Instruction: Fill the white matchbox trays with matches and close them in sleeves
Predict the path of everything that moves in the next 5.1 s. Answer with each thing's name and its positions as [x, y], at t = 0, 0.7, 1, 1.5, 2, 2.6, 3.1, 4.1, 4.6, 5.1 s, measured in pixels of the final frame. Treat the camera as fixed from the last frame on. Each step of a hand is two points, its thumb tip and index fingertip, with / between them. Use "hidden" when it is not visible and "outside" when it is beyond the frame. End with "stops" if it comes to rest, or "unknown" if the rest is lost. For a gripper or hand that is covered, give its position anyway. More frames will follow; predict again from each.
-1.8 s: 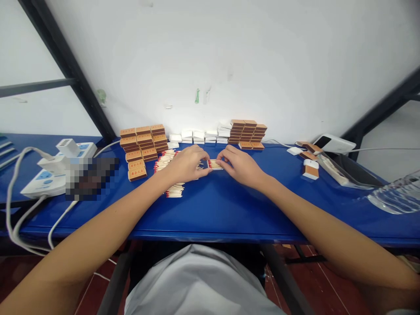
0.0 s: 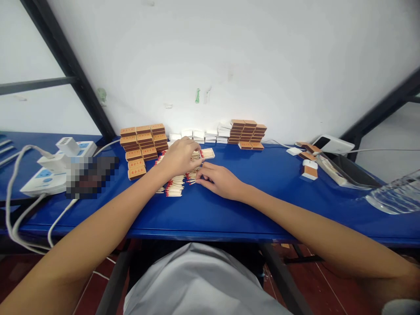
white matchbox tray: [207, 153] [207, 154] [209, 159] [214, 164] [211, 161] [213, 164] [212, 159] [211, 152] stops
orange matchbox sleeve: [257, 146] [257, 146] [257, 146] [257, 146] [257, 146] [256, 145] [260, 142] [225, 147] stops
small bunch of red-tipped matches: [194, 181] [198, 181] [211, 161] [214, 162] hidden hidden hidden hidden hidden hidden
single red-tipped match: hidden hidden hidden hidden [221, 157] [228, 163] stops
left hand: [202, 158]/[199, 153] [202, 159]/[199, 154] [204, 163]/[202, 158] [209, 168]/[207, 163] [206, 165]/[204, 161] [209, 168]/[207, 164] [207, 164]/[205, 159] [208, 160]/[203, 157] stops
right hand: [198, 180]/[198, 182] [203, 178]/[204, 180] [218, 162]/[217, 163] [218, 161]/[218, 162] [225, 155]/[224, 156] [260, 141]/[262, 144] [262, 139]/[270, 146] [230, 144]/[233, 155] [228, 145]/[234, 156] [229, 141]/[219, 145]

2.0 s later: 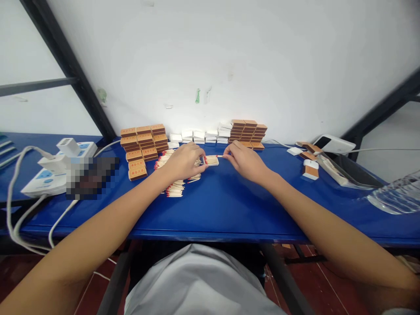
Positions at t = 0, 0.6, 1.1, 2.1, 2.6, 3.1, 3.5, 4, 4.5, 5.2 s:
white matchbox tray: [211, 161] [214, 164] [212, 160] [211, 152] [211, 154] [213, 151] hidden hidden hidden hidden
orange matchbox sleeve: [258, 146] [257, 145] [261, 141] [226, 147] [225, 149] [225, 146] [217, 152] [216, 154] [160, 135] [158, 132]
single red-tipped match: [221, 157] [228, 163] stops
left hand: [207, 165]/[204, 161] [210, 168]/[207, 164] [208, 164]/[205, 159] [209, 160]/[204, 157] [207, 161]/[206, 156] [210, 159]/[206, 155] [213, 161]/[205, 157] [213, 165]/[209, 158] [157, 139]/[154, 138] [155, 137]/[159, 131]
right hand: [226, 155]/[225, 156] [260, 141]/[262, 144] [263, 139]/[270, 146] [230, 144]/[234, 155] [229, 145]/[235, 156] [229, 141]/[220, 145] [221, 149]/[208, 155] [219, 151]/[208, 158] [224, 152]/[221, 148] [223, 155]/[219, 157]

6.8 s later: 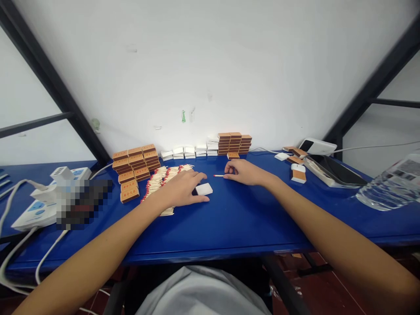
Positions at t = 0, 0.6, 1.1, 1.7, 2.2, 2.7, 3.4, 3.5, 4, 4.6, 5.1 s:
white matchbox tray: [204, 189] [207, 186] [202, 177] [193, 171] [190, 165] [191, 166] [197, 174] [200, 176] [197, 171] [194, 169] [194, 172]
single red-tipped match: [219, 176] [210, 184] [206, 183] [201, 183] [197, 182] [187, 197] [201, 173] [201, 175] hidden hidden hidden
left hand: [208, 198]/[207, 181] [205, 194]/[201, 186] [199, 183]/[197, 175] [191, 176]/[188, 169] [189, 171]/[186, 166] [189, 171]/[186, 166] [195, 179]/[194, 173] [196, 180]/[196, 173] [196, 178]/[193, 171] [192, 173]/[188, 169] [193, 177]/[190, 171]
right hand: [224, 176]/[226, 175] [214, 180]/[217, 183] [211, 174]/[210, 175] [204, 180]/[207, 183] [200, 180]/[202, 183] [190, 197]/[190, 197] [207, 171]/[208, 173] [206, 172]/[207, 173] [202, 175]/[203, 177] [192, 196]/[193, 197] [194, 196]/[196, 196]

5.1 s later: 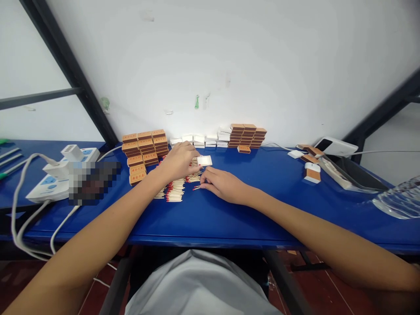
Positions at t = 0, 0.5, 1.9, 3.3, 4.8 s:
white matchbox tray: [204, 161] [206, 164] [205, 157] [213, 169] [203, 157]
small bunch of red-tipped matches: [198, 188] [206, 174] hidden hidden hidden
small bunch of red-tipped matches: hidden hidden [196, 183] [213, 169] hidden
left hand: [201, 166]/[199, 160] [203, 170]/[200, 162] [203, 161]/[199, 157] [211, 174]/[209, 166] [201, 160]/[198, 157]
right hand: [202, 185]/[203, 185] [211, 173]/[212, 174] [200, 183]/[199, 184] [218, 166]/[219, 165] [204, 181]/[206, 182]

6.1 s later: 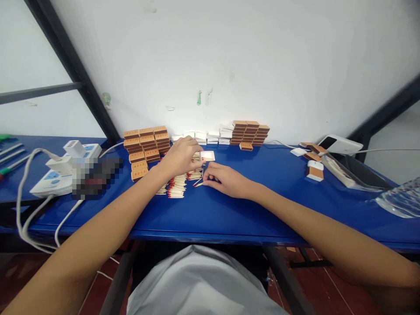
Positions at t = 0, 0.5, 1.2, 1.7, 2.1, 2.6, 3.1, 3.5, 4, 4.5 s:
white matchbox tray: [207, 157] [209, 159] [216, 163] [216, 163] [217, 164] [215, 163] [206, 149] [208, 154] [214, 161] [205, 151]
small bunch of red-tipped matches: [199, 184] [211, 162] [215, 164] hidden hidden hidden hidden hidden hidden hidden
single red-tipped match: hidden [197, 182] [197, 182] [197, 182] [197, 182] [197, 182] [196, 182] [199, 182] [213, 162] hidden
left hand: [206, 160]/[202, 154] [206, 164]/[205, 157] [214, 169]/[212, 162] [215, 168]/[212, 161] [215, 170]/[214, 162] [215, 168]/[212, 163] [205, 154]/[202, 149] [205, 159]/[203, 153] [213, 167]/[210, 160] [203, 156]/[200, 151]
right hand: [204, 182]/[205, 183] [218, 162]/[219, 163] [219, 162]/[218, 163] [225, 160]/[224, 160] [222, 164]/[222, 165] [219, 163]/[217, 165] [200, 181]/[199, 183] [204, 179]/[205, 182] [218, 158]/[217, 160] [210, 171]/[204, 173]

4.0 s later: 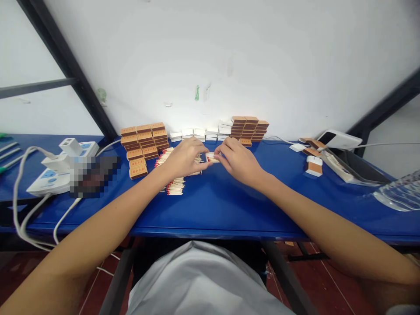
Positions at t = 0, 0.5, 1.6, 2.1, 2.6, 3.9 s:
white matchbox tray: [213, 157] [204, 148] [203, 146] [204, 147] [210, 156] [205, 148]
small bunch of red-tipped matches: hidden hidden [194, 177] [195, 178] [210, 157] hidden
left hand: [212, 163]/[209, 156] [202, 153]/[198, 148] [202, 151]/[197, 147] [202, 152]/[197, 149] [208, 161]/[207, 154] [203, 153]/[198, 149]
right hand: [217, 155]/[216, 156] [209, 168]/[203, 170] [196, 177]/[195, 177] [197, 176]/[198, 179] [216, 156]/[215, 158] [201, 176]/[203, 177]

